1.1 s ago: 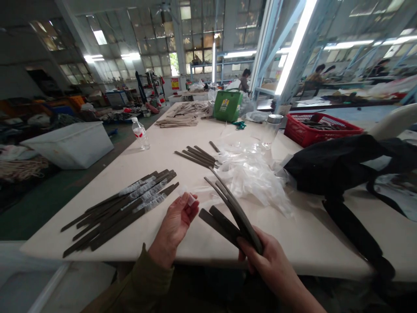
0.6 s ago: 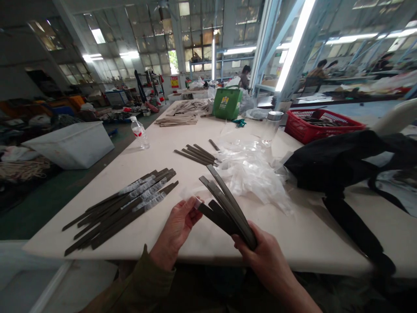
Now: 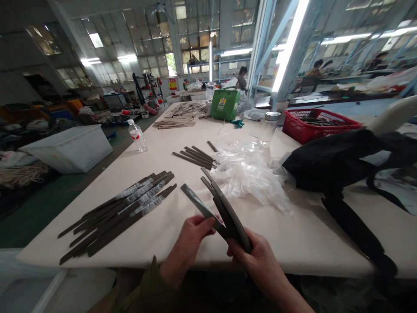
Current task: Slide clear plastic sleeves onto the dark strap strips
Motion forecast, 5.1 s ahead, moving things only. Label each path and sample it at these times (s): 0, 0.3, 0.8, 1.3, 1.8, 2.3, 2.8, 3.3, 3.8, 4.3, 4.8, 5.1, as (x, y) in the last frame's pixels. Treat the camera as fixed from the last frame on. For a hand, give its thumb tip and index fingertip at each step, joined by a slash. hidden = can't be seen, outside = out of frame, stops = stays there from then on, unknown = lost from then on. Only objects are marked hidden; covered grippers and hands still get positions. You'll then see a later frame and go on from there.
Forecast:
bunch of dark strap strips: (238, 233) (237, 233) (235, 231) (234, 232) (256, 222) (256, 225) (257, 226) (241, 236) (231, 215) (240, 224) (237, 235) (235, 238)
dark strap strip: (224, 232) (225, 235) (223, 232) (221, 231) (124, 180) (123, 203) (123, 203) (123, 203) hidden hidden hidden hidden
clear plastic sleeve: (194, 198) (188, 192) (212, 219) (219, 228) (128, 168) (138, 196) (138, 196) (138, 196) hidden hidden hidden hidden
dark strap strip: hidden hidden hidden hidden hidden hidden hidden (227, 236) (221, 205) (226, 219) (225, 233) (223, 235)
clear plastic sleeve: hidden hidden hidden hidden hidden hidden (199, 193) (191, 203) (209, 224) (195, 213) (193, 208) (193, 209)
left hand: (212, 218)/(214, 220) (202, 206)/(205, 203) (210, 211)/(214, 214) (216, 221)/(221, 226) (132, 171)/(132, 165) (182, 201)/(179, 194) (190, 187)/(190, 190) (186, 199)/(185, 201) (218, 230)/(216, 233) (202, 217)/(201, 218) (195, 206)/(196, 206) (198, 207)/(198, 207)
right hand: (229, 241)/(229, 244) (226, 238)/(227, 244) (225, 239)/(225, 243) (222, 235)/(222, 240) (244, 222)/(241, 218) (244, 223)/(239, 219) (247, 223)/(240, 219) (229, 238)/(230, 242) (216, 219)/(218, 212) (228, 222)/(228, 227) (226, 239)/(232, 243) (227, 240)/(232, 244)

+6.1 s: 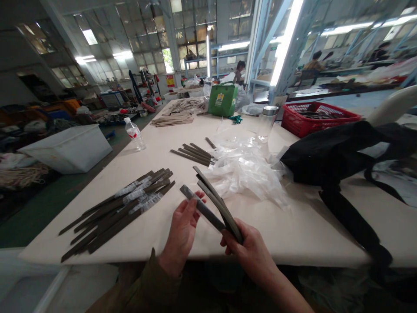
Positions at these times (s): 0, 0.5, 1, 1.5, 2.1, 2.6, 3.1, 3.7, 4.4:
bunch of dark strap strips: (233, 229) (231, 229) (229, 228) (227, 227) (246, 211) (266, 215) (266, 218) (234, 220) (222, 216)
dark strap strip: (220, 227) (217, 229) (216, 227) (212, 228) (160, 190) (124, 193) (127, 196) stops
clear plastic sleeve: (191, 196) (200, 211) (211, 223) (210, 222) (161, 179) (150, 185) (141, 191) stops
clear plastic sleeve: hidden hidden hidden hidden hidden hidden (201, 185) (205, 224) (211, 231)
left hand: (203, 206)/(206, 203) (204, 208)/(207, 209) (205, 212)/(209, 211) (208, 215)/(212, 214) (165, 178)/(171, 176) (156, 190)/(155, 186) (197, 186)/(195, 190) (204, 226)/(210, 231) (213, 226)/(210, 218)
right hand: (221, 230)/(223, 235) (221, 232)/(221, 236) (217, 232)/(216, 230) (216, 231)/(215, 229) (235, 216)/(232, 212) (255, 211)/(248, 209) (255, 213)/(248, 209) (220, 221)/(221, 213) (218, 225)/(217, 221)

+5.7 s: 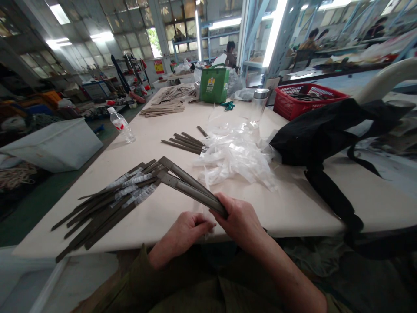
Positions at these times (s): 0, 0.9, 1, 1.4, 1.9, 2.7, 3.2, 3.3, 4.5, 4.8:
bunch of dark strap strips: (212, 202) (223, 208) (219, 207) (216, 206) (223, 207) (219, 209) stops
clear plastic sleeve: (206, 217) (179, 188) (182, 189) (188, 195) (194, 202) (191, 193) (202, 205) (198, 203) (200, 202) (193, 197)
left hand: (214, 224)/(216, 232) (182, 185)/(187, 188) (185, 186)/(189, 190) (194, 191)/(197, 196) (193, 192)/(200, 194) (202, 202)/(210, 207) (197, 198)/(201, 198) (188, 194)/(192, 192) (194, 195)/(195, 192) (196, 198)/(196, 197)
right hand: (215, 211)/(216, 208) (214, 213)/(219, 218) (212, 211)/(216, 216) (212, 212)/(215, 215) (216, 209)/(219, 215) (211, 215)/(212, 221) (210, 214)/(212, 221) (210, 214)/(214, 224) (209, 211)/(208, 215) (209, 214)/(211, 221)

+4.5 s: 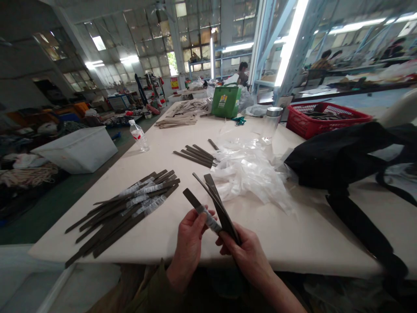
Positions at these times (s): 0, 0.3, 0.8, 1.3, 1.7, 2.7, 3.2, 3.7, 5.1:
bunch of dark strap strips: (231, 231) (228, 232) (244, 225) (261, 219) (261, 220) (238, 223) (245, 221) (251, 220) (238, 225)
dark strap strip: (220, 231) (217, 230) (191, 211) (124, 206) hidden hidden hidden hidden hidden
clear plastic sleeve: (210, 220) (202, 214) (179, 192) (143, 192) hidden hidden hidden hidden hidden
left hand: (204, 211)/(205, 208) (206, 215)/(205, 214) (184, 197)/(185, 195) (140, 188)/(142, 189) (175, 179)/(174, 174) (204, 216)/(200, 210) unknown
right hand: (219, 231)/(218, 235) (219, 234)/(220, 242) (233, 223)/(229, 224) (252, 216)/(247, 213) (253, 218)/(247, 215) (236, 220)/(227, 221) unknown

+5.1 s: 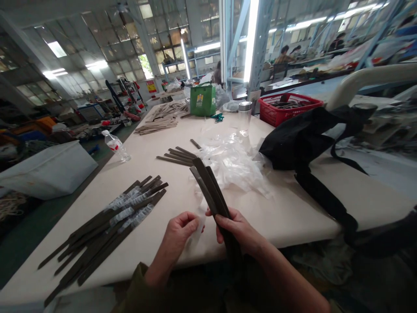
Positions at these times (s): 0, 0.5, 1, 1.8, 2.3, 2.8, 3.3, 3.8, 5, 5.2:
bunch of dark strap strips: (223, 217) (200, 214) (231, 232) (239, 230) (235, 223) (197, 208) (238, 234) (229, 244) (212, 225) (214, 221)
dark strap strip: hidden hidden hidden hidden hidden hidden hidden (219, 232) (201, 217) (203, 218)
clear plastic sleeve: (197, 228) (181, 197) (177, 205) (182, 209) (184, 206) (191, 218) (173, 204) (183, 209) (182, 200) (183, 199)
left hand: (201, 220)/(199, 226) (207, 233)/(209, 242) (181, 207)/(180, 210) (185, 206)/(187, 206) (194, 210)/(196, 211) (208, 224)/(211, 229) (175, 204)/(178, 205) (179, 204)/(185, 205) (188, 203)/(193, 203) (191, 203)/(197, 207)
right hand: (216, 213)/(207, 213) (196, 219)/(195, 224) (224, 236)/(227, 249) (229, 231)/(229, 242) (222, 224)/(218, 228) (195, 212)/(204, 219) (233, 238)/(231, 245) (231, 249)/(228, 249) (205, 225)/(208, 235) (204, 223)/(206, 232)

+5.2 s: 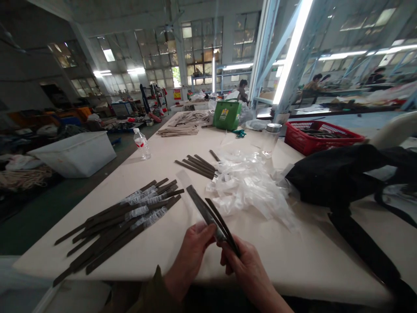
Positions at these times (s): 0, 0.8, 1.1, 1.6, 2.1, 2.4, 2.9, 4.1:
bunch of dark strap strips: (231, 243) (233, 248) (231, 251) (252, 237) (252, 238) (252, 239) (237, 236) (232, 263)
dark strap strip: (220, 237) (223, 244) (221, 248) (172, 222) (133, 214) hidden hidden hidden
clear plastic sleeve: (203, 211) (216, 234) (214, 235) (168, 200) (153, 198) hidden hidden hidden
clear plastic sleeve: (186, 212) (186, 212) (186, 212) (186, 212) (186, 212) (186, 209) (201, 217) (192, 209)
left hand: (211, 218)/(216, 224) (212, 221)/(216, 225) (205, 217)/(209, 216) (171, 195)/(173, 187) (162, 198)/(161, 196) (185, 220)/(181, 227) (198, 220)/(196, 225) (202, 223)/(202, 224)
right hand: (221, 243)/(220, 253) (221, 245)/(221, 255) (220, 248)/(219, 257) (239, 237)/(231, 243) (241, 237)/(235, 239) (241, 237)/(234, 239) (238, 237)/(226, 244) (228, 265)/(234, 283)

